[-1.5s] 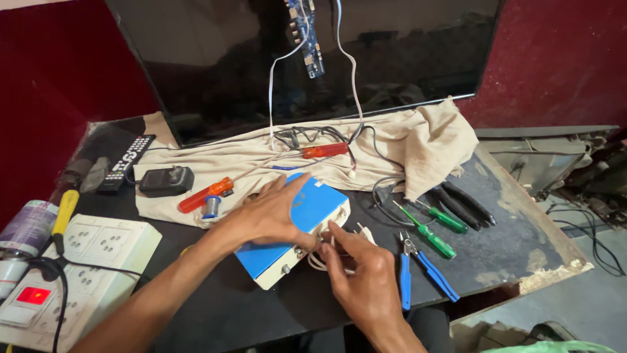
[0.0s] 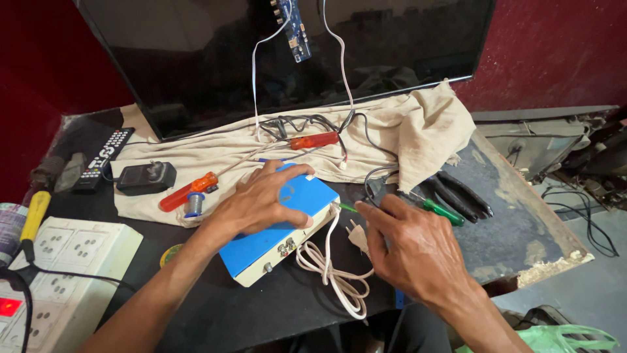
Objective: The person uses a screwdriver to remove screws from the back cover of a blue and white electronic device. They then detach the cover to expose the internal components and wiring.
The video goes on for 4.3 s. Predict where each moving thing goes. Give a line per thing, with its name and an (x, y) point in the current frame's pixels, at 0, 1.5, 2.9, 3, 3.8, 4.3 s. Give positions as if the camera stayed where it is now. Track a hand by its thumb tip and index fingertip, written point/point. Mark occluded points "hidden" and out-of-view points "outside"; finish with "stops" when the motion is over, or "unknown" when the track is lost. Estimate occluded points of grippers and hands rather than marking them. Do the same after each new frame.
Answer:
blue plastic device cover: (278, 222) (273, 218) (289, 232) (279, 228) (251, 227) (247, 221)
cream device case with circuit boards and cord: (283, 232) (278, 228) (289, 243) (283, 240) (255, 240) (236, 239)
green-handled screwdriver: (353, 209) (338, 204) (348, 263) (352, 257) (358, 250) (361, 246)
left hand: (304, 227)/(307, 171) (302, 222)/(305, 171) (315, 268)/(312, 169) (309, 256)/(285, 170) (251, 291)/(202, 192) (275, 282)/(164, 165)
right hand: (373, 227)/(359, 204) (349, 220)/(344, 200) (363, 284)/(360, 259) (369, 280)/(365, 256) (298, 274)/(267, 208) (282, 283)/(187, 211)

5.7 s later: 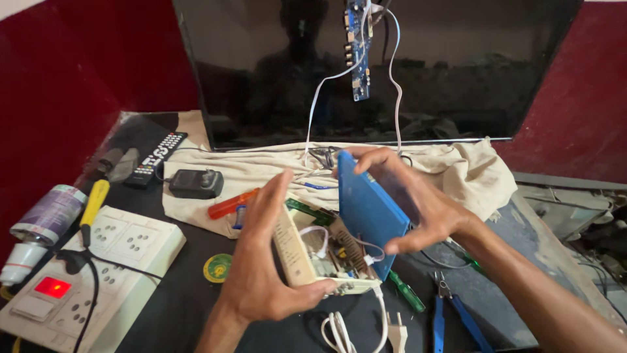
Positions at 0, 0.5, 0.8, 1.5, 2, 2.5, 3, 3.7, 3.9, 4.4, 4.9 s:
blue plastic device cover: (370, 214) (362, 204) (374, 196) (396, 171) (379, 168) (343, 174) (330, 170) (332, 165) (332, 168) (329, 172) (322, 176)
cream device case with circuit boards and cord: (323, 250) (315, 240) (315, 242) (311, 249) (309, 251) (329, 249) (319, 255) stops
left hand: (326, 286)/(283, 172) (309, 286)/(259, 175) (302, 293)/(257, 181) (314, 316)/(264, 202) (312, 318)/(260, 210) (332, 238)/(321, 200) (329, 215)/(332, 208) (336, 205)/(335, 207) (347, 210)/(343, 206) (347, 217)/(345, 202) (326, 220)/(336, 224)
right hand: (385, 254)/(358, 168) (377, 252)/(349, 162) (385, 240)/(365, 148) (414, 191)/(406, 106) (396, 179)/(382, 101) (337, 192)/(325, 121) (323, 218)/(326, 136) (355, 214)/(343, 161) (360, 217)/(342, 163) (361, 222)/(340, 169) (363, 219)/(338, 180)

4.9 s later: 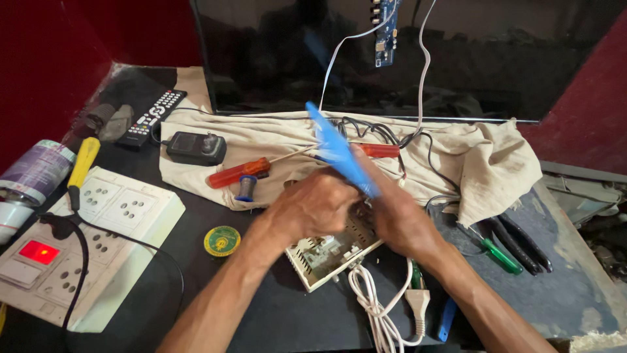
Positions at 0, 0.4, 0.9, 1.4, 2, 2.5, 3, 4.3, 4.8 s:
blue plastic device cover: (341, 152) (395, 130) (426, 131) (429, 139) (434, 125) (531, 116) (419, 183) (409, 163) (409, 163)
cream device case with circuit boards and cord: (328, 238) (340, 231) (344, 230) (344, 231) (349, 234) (329, 238) (316, 246) (324, 235) (325, 236)
left hand: (340, 200)/(349, 206) (339, 197)/(331, 197) (320, 197)/(326, 182) (316, 202)/(325, 188) (342, 185)/(338, 177) (328, 182)/(327, 186) (292, 199)/(300, 195) (274, 263)/(258, 232) (285, 265)/(262, 232)
right hand: (382, 203)/(360, 158) (401, 167)/(401, 145) (423, 160)/(422, 143) (434, 161)/(436, 146) (452, 154)/(440, 131) (524, 145)/(527, 130) (451, 168)/(454, 150) (370, 232)/(372, 200) (343, 220)/(346, 206)

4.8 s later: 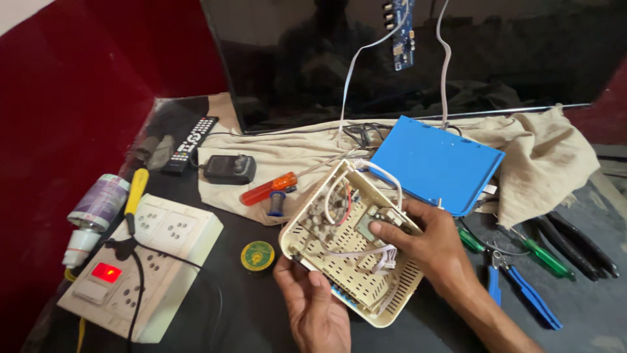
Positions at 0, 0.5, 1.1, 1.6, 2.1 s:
cream device case with circuit boards and cord: (355, 243) (356, 244) (358, 245) (357, 252) (356, 256)
left hand: (317, 273)/(295, 242) (319, 274)/(299, 244) (321, 275)/(300, 243) (330, 254)/(300, 231) (333, 255)/(301, 235)
right hand: (372, 227)/(375, 212) (375, 230)/(379, 210) (378, 231)/(389, 210) (378, 236)/(393, 209) (383, 235)/(397, 209)

